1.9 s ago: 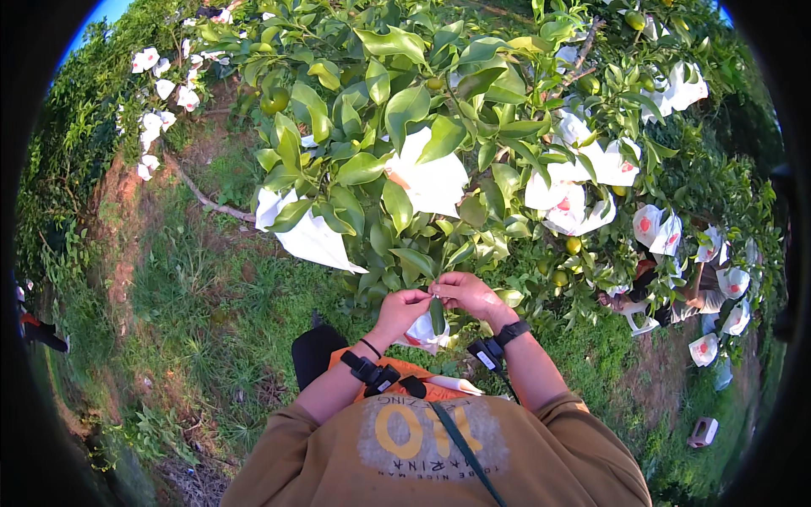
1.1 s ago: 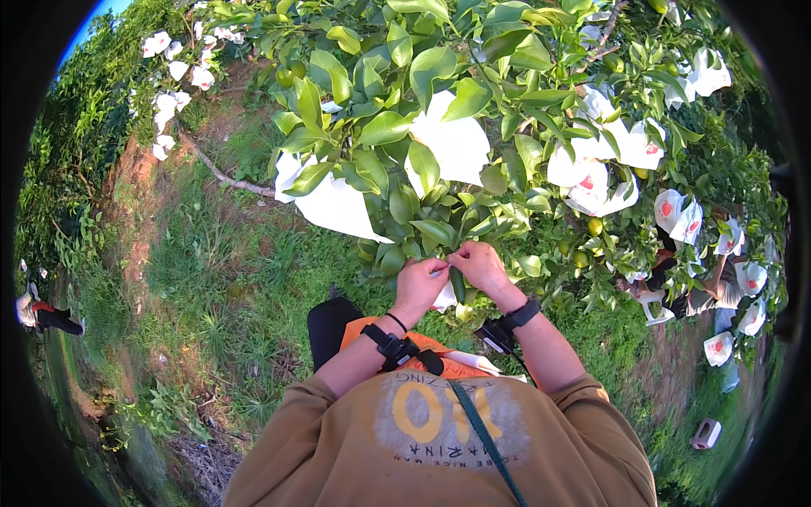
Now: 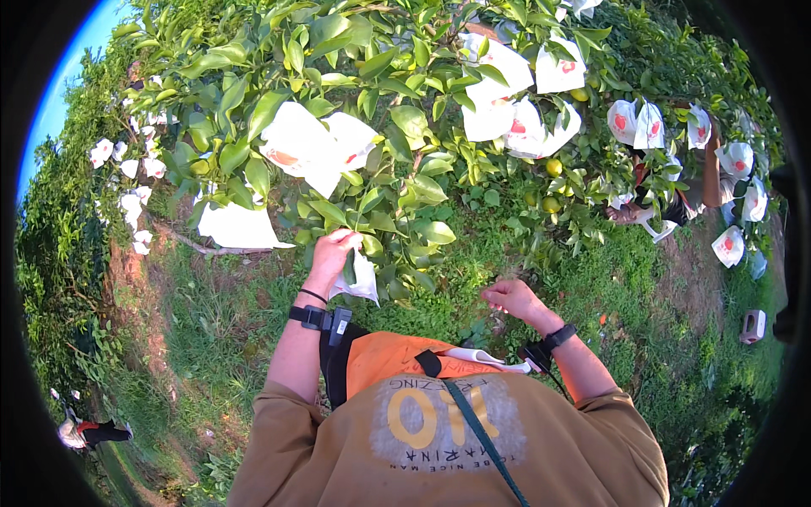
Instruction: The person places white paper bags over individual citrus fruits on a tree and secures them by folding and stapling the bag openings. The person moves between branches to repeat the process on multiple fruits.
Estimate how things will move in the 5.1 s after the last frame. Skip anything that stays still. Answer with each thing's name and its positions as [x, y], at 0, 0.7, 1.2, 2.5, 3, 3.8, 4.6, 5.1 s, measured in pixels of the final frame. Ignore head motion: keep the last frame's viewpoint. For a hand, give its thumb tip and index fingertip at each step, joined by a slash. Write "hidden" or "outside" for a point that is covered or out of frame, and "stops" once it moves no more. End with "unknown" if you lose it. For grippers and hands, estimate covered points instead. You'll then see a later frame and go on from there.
white paper fruit bag with red logo: [357, 276] [376, 271] [383, 273] [388, 268] stops
white paper fruit bag with red logo: hidden hidden hidden [459, 397] [484, 449] [521, 356] [564, 338] [482, 342]
left hand: [359, 237]/[361, 239] [373, 245]/[373, 245] [373, 249]/[375, 243] [442, 389]/[455, 378] [437, 411]/[449, 402] [442, 424]/[452, 411] [446, 413]/[461, 408] [439, 382]/[450, 377]
right hand: [485, 296]/[487, 299] [507, 343]/[481, 314] [583, 424]/[561, 433] [468, 399]/[468, 392] [500, 443]/[508, 441] [586, 335]/[581, 353] [602, 330]/[599, 343] [501, 330]/[514, 335]

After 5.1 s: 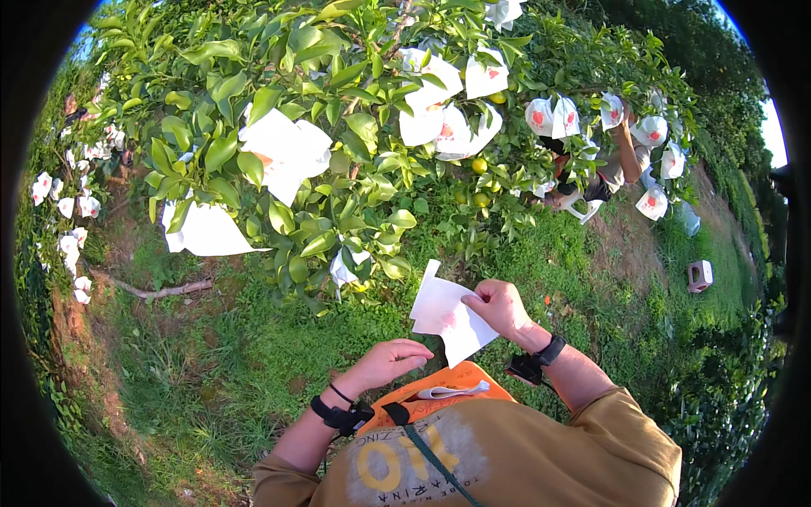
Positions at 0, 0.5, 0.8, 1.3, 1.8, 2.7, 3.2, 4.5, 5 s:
white paper fruit bag with red logo: [452, 316] [435, 293] [467, 294] [470, 271] [467, 321] [430, 304] [407, 304] [406, 296] [411, 288]
left hand: [423, 362]/[430, 357] [374, 353]/[376, 351] [367, 420]/[368, 423] [383, 387]/[386, 387] [418, 427]/[424, 425] [430, 296]/[424, 298] [392, 289]/[394, 290] [398, 291]/[395, 291] [364, 267]/[353, 263]
right hand: [467, 300]/[480, 304] [458, 263]/[456, 272] [466, 310]/[468, 318] [439, 295]/[443, 300] [461, 334]/[465, 336] [427, 293]/[431, 290] [396, 296]/[407, 290] [415, 277]/[409, 278] [418, 269]/[413, 271]

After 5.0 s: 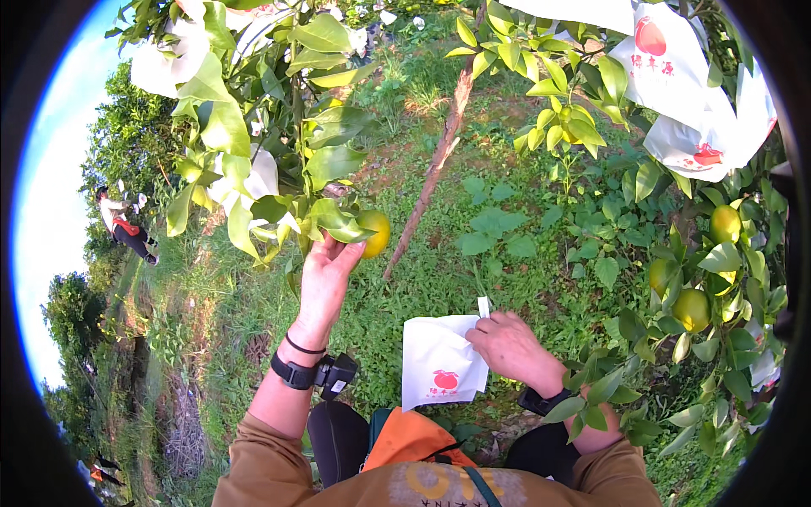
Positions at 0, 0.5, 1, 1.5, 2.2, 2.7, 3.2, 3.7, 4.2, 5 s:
white paper fruit bag with red logo: [442, 360] [410, 315] [392, 319] [369, 323] [381, 279] [351, 256] [371, 263] [381, 263] [391, 274] [397, 270]
yellow-green citrus fruit: [369, 233] [384, 234] [393, 246] [378, 250] [377, 215] hidden hidden hidden hidden hidden
left hand: [356, 243]/[351, 227] [351, 225]/[366, 211] [362, 230]/[381, 217] [353, 236]/[369, 223] [344, 235]/[357, 201] [317, 230]/[318, 213] [322, 248]/[323, 236] [339, 271]/[323, 246] [358, 237]/[354, 234] [368, 242]/[361, 229]
right hand: [485, 345]/[475, 340] [453, 295]/[442, 292] [430, 287]/[422, 275] [401, 290]/[384, 269] [398, 226]/[385, 215] [389, 198]/[360, 179] [396, 198]/[400, 176] [419, 209]/[425, 193] [419, 216]/[420, 200] [394, 227]/[394, 210]

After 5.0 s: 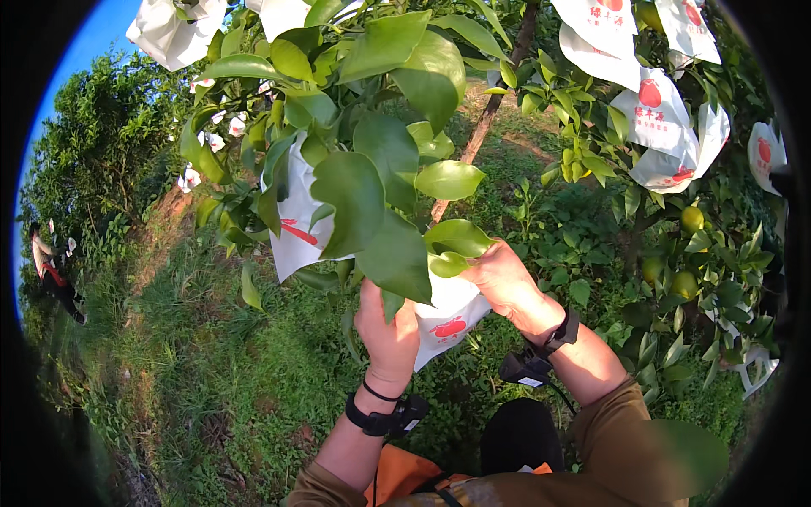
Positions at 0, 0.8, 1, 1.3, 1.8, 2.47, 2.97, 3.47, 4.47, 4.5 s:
white paper fruit bag with red logo: [447, 314] [421, 304] [422, 300] [431, 314] [432, 311] [428, 295] [433, 300] [430, 300] [436, 304] [436, 303]
left hand: [405, 288]/[396, 273] [361, 275]/[365, 264] [372, 279]/[376, 271] [376, 278]/[385, 271] [411, 272]/[401, 263] [388, 264]/[390, 267] [404, 267]/[400, 270] [392, 279]/[402, 266] [414, 266]/[408, 255] [415, 267]/[410, 256]
right hand: [442, 266]/[434, 248] [456, 270]/[440, 256] [434, 283]/[425, 255] [435, 265]/[435, 255] [448, 244]/[436, 237] [462, 305]/[460, 297] [441, 276]/[437, 245] [428, 251]/[428, 235] [436, 268]/[435, 242] [436, 269]/[435, 243]

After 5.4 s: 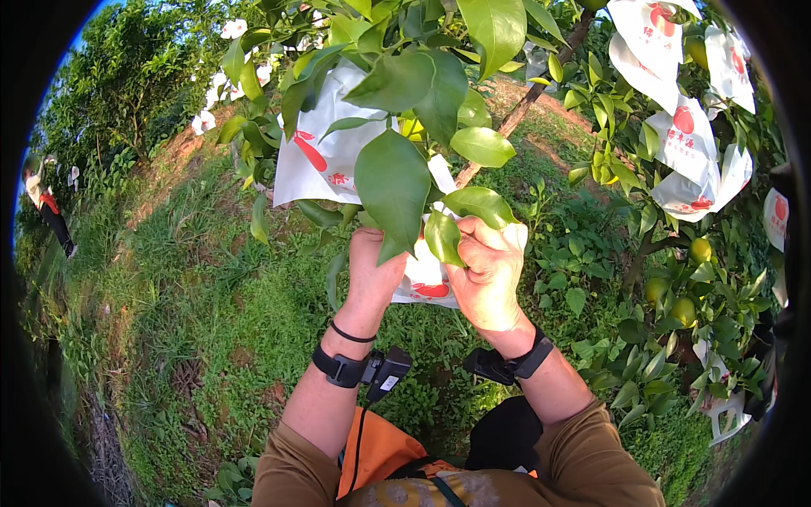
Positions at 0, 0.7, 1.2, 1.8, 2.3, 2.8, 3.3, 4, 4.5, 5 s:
white paper fruit bag with red logo: [426, 273] [428, 277] [435, 277] [443, 243] [459, 256] [461, 265] [449, 274] [447, 274] [441, 272] [442, 262]
left hand: [414, 231]/[413, 217] [415, 241]/[416, 229] [412, 221]/[414, 214] [414, 219]/[411, 205] [417, 220]/[422, 208] [418, 230]/[417, 211] [419, 243]/[424, 224] [423, 228]/[432, 221] [414, 226]/[428, 223] [421, 233]/[429, 230]
right hand: [447, 255]/[446, 244] [441, 266]/[425, 239] [411, 230]/[405, 217] [465, 258]/[472, 221] [497, 196]/[484, 200] [466, 245]/[453, 230] [445, 238]/[436, 224] [462, 240]/[459, 219] [463, 254]/[442, 221] [459, 245]/[439, 226]

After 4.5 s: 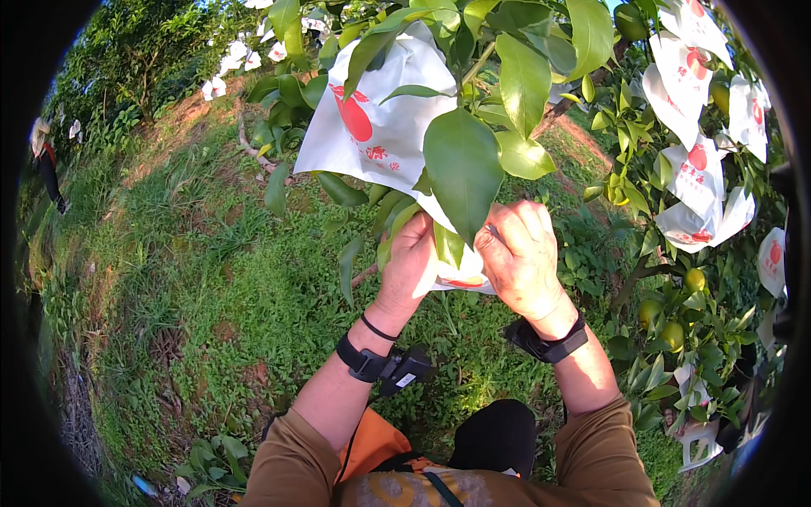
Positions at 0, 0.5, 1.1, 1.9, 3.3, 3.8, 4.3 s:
white paper fruit bag with red logo: [460, 266] [460, 256] [466, 255] [463, 264] [465, 248] [464, 254] [465, 288]
left hand: [440, 216]/[450, 216] [441, 225]/[448, 223] [433, 222]/[445, 224] [427, 231]/[434, 220] [436, 202]/[447, 207] [432, 195]/[448, 202] [435, 222]/[439, 203]
right hand: [484, 250]/[469, 215] [483, 241]/[466, 219] [469, 196]/[461, 196] [472, 174]/[470, 159] [463, 207]/[468, 197] [467, 185]/[454, 184] [448, 191]/[440, 187]

